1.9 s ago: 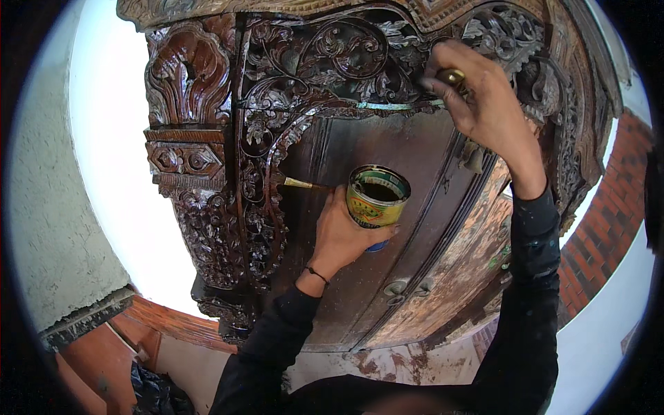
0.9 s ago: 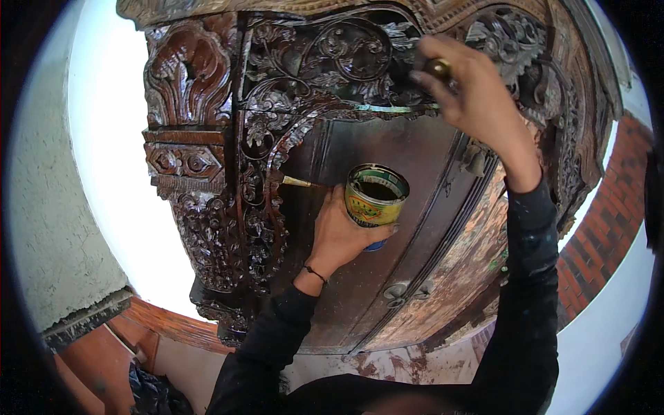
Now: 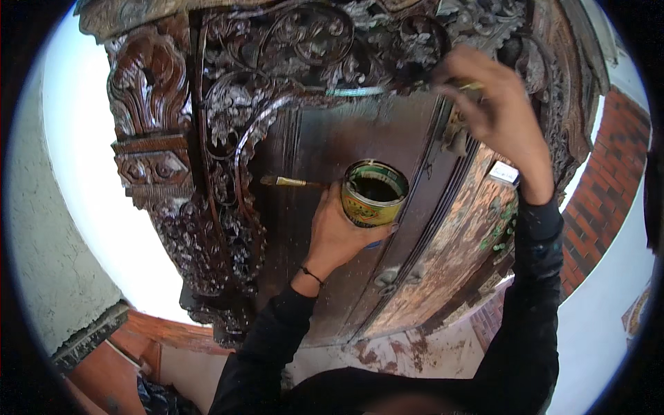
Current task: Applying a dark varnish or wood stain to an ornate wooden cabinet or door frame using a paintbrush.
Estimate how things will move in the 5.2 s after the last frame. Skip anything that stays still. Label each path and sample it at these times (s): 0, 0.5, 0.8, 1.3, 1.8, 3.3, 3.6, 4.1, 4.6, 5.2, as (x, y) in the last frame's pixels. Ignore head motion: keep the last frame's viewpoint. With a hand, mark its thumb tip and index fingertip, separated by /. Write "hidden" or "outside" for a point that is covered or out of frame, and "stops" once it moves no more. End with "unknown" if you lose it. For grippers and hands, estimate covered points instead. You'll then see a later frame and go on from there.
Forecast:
yellow-green varnish can: (373, 196) (362, 270) (360, 295) (351, 286) (355, 265) (406, 161) (402, 163) (400, 162) (402, 147) (398, 144)
wide paintbrush with yellow-tipped handle: (448, 82) (417, 247) (384, 288) (396, 279) (406, 263) (468, 77) (464, 75) (472, 66) (449, 78) (433, 82)
long thin paintbrush: (324, 186) (315, 258) (314, 283) (310, 280) (314, 259) (360, 144) (355, 146) (351, 146) (351, 134) (347, 133)
left hand: (388, 227)/(354, 191) (366, 295)/(339, 250) (365, 315)/(339, 269) (365, 309)/(325, 271) (370, 290)/(328, 251) (422, 186)/(390, 149) (417, 191)/(384, 153) (409, 189)/(378, 149) (420, 171)/(388, 140) (417, 165)/(375, 136)
right hand: (448, 86)/(448, 76) (427, 248)/(435, 234) (379, 292)/(383, 280) (397, 286)/(400, 280) (432, 261)/(427, 263) (471, 86)/(478, 80) (476, 88)/(475, 75) (471, 78)/(474, 63) (453, 77)/(444, 66) (444, 86)/(430, 67)

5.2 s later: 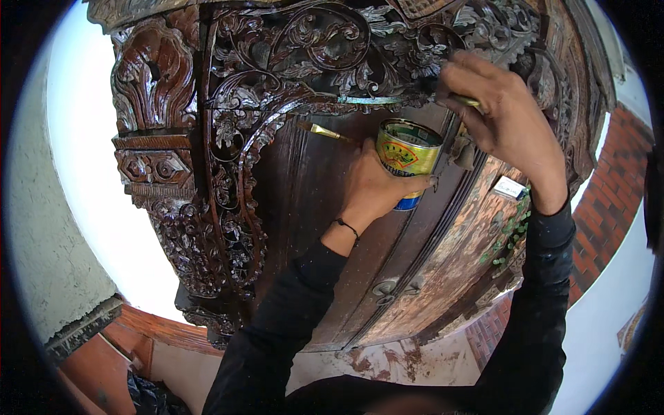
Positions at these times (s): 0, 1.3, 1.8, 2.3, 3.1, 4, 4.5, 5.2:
yellow-green varnish can: (407, 156) (404, 163) (381, 176) (391, 172) (384, 193) (362, 236) (362, 244) (355, 245)
wide paintbrush with yellow-tipped handle: (448, 95) (499, 92) (451, 102) (481, 93) (494, 78) (479, 68) (475, 70) (489, 51)
long thin paintbrush: (355, 142) (352, 148) (332, 162) (341, 156) (337, 178) (312, 216) (312, 222) (304, 224)
left hand: (425, 179)/(383, 147) (418, 188)/(378, 153) (399, 203)/(357, 166) (406, 198)/(368, 163) (403, 223)/(372, 183) (368, 273)/(345, 224) (369, 282)/(344, 229) (364, 284)/(336, 234)
right hand: (459, 99)/(446, 79) (497, 96)/(503, 87) (451, 112)/(457, 109) (482, 97)/(490, 93) (494, 87)/(503, 82) (470, 60)/(480, 57) (471, 65)/(479, 57) (474, 53)/(485, 40)

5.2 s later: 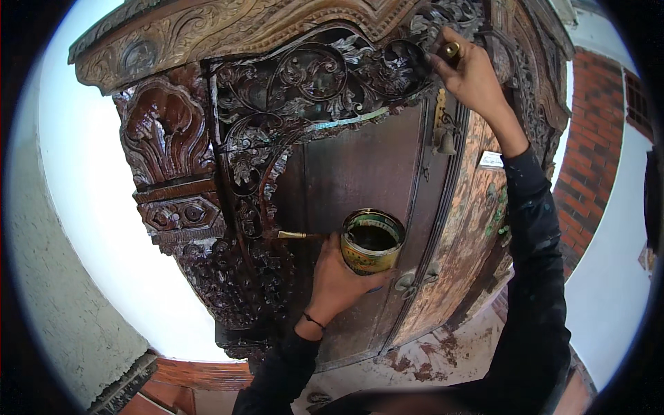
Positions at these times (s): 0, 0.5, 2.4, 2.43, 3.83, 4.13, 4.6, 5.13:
yellow-green varnish can: (371, 243) (366, 251) (344, 342) (342, 343) (368, 343) (369, 339) (357, 271) (360, 254)
wide paintbrush with yellow-tipped handle: (443, 53) (414, 134) (447, 209) (454, 199) (425, 59) (421, 58) (442, 59) (407, 47)
long thin paintbrush: (324, 237) (320, 248) (317, 351) (314, 352) (339, 347) (339, 347) (317, 285) (318, 263)
left hand: (388, 273)/(352, 239) (385, 280)/(351, 246) (377, 349)/(331, 335) (377, 349)/(330, 336) (392, 353)/(350, 335) (396, 350)/(353, 331) (378, 291)/(340, 265) (388, 275)/(344, 249)
right hand: (431, 58)/(438, 45) (419, 139)/(425, 131) (468, 216)/(466, 208) (474, 208)/(474, 200) (415, 48)/(421, 51) (418, 45)/(424, 48) (429, 49)/(435, 54) (403, 42)/(407, 29)

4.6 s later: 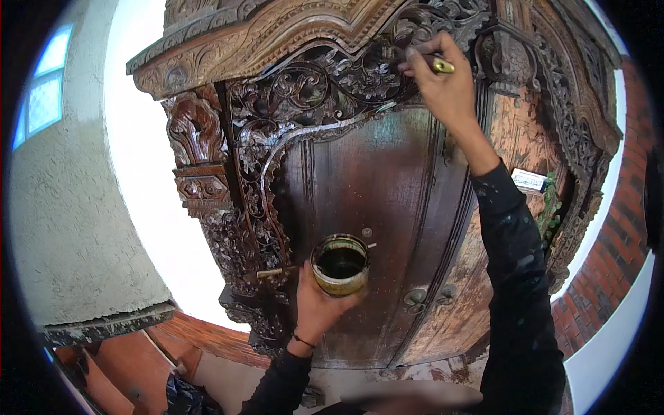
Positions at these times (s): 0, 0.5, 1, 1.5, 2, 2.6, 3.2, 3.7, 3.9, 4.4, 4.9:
yellow-green varnish can: (340, 266) (341, 249) (331, 254) (342, 260) (333, 271) (341, 274) (350, 283) (365, 327) (363, 332) stops
wide paintbrush with yellow-tipped handle: (423, 59) (384, 52) (393, 46) (345, 83) (381, 80) (379, 101) (432, 205) (428, 277) (392, 312) (380, 335) (371, 343)
long thin paintbrush: (300, 268) (299, 247) (289, 252) (301, 259) (293, 273) (303, 275) (309, 278) (328, 310) (327, 316) (331, 320) (332, 324)
left hand: (356, 291)/(325, 257) (363, 276)/(329, 242) (351, 279)/(317, 249) (359, 285)/(327, 255) (352, 296)/(317, 265) (358, 296)/(325, 269) (362, 309)/(331, 275) (368, 353)/(348, 306) (369, 355)/(348, 311) (373, 357)/(351, 315) (375, 362)/(352, 317)
right hand: (405, 51)/(416, 55) (376, 48)/(384, 35) (381, 51)/(383, 43) (342, 86)/(336, 75) (385, 89)/(381, 80) (373, 107)/(368, 95) (449, 209)/(457, 205) (450, 278)/(451, 271) (417, 308)/(420, 296) (372, 343)/(373, 331) (368, 363)/(359, 344)

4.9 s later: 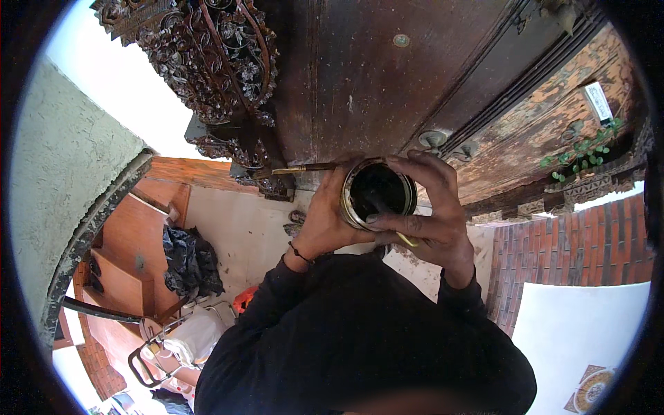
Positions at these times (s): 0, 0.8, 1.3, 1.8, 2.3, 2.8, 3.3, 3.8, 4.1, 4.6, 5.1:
yellow-green varnish can: (379, 194) (392, 208) (394, 207) (412, 216) (396, 192) (401, 186) (437, 102) outside outside outside outside
wide paintbrush with yellow-tipped handle: (389, 218) (393, 235) (394, 235) (412, 247) (406, 222) (416, 215) (454, 117) outside outside outside outside
long thin paintbrush: (332, 166) (353, 165) (353, 164) (437, 133) (505, 226) (503, 221) (552, 158) hidden hidden hidden hidden
left hand: (382, 230)/(362, 159) (386, 243)/(382, 167) (389, 248)/(385, 169) (400, 253)/(405, 176) (397, 228)/(382, 153) (402, 220)/(387, 148) (449, 147)/(416, 80) (509, 19)/outside (502, 5)/outside outside outside
right hand: (379, 244)/(373, 220) (430, 177)/(409, 164) (421, 172)/(410, 166) (464, 155)/(458, 147) (567, 262)/(559, 241) (461, 208)/(482, 210) (568, 185)/(578, 189) unknown

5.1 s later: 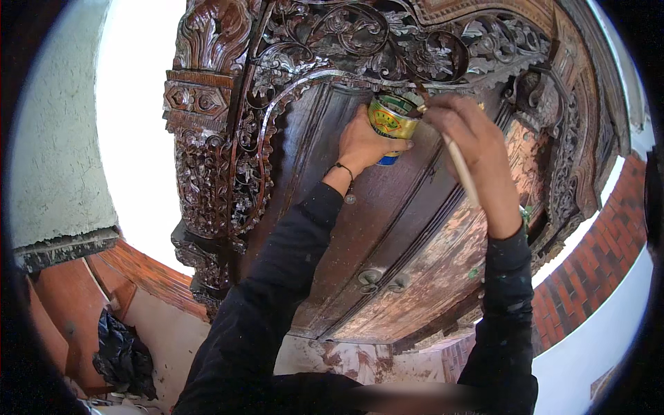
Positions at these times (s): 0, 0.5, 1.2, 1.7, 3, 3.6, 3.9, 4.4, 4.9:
yellow-green varnish can: (392, 123) (393, 122) (391, 123) (391, 122) (379, 125) stops
long thin paintbrush: (441, 127) (433, 40) (399, 39) (422, 27) (493, 76) (484, 78) (489, 82) (473, 69) (518, 88)
left hand: (409, 146)/(374, 115) (407, 143)/(374, 113) (401, 146)/(370, 113) (402, 146)/(369, 110) (393, 148)/(361, 118) stops
right hand: (438, 132)/(430, 111) (431, 59)/(430, 44) (407, 61)/(377, 34) (423, 50)/(416, 30) (473, 77)/(472, 70) (465, 75)/(462, 68) (470, 80)/(469, 73) (450, 68)/(448, 60) (494, 82)/(492, 75)

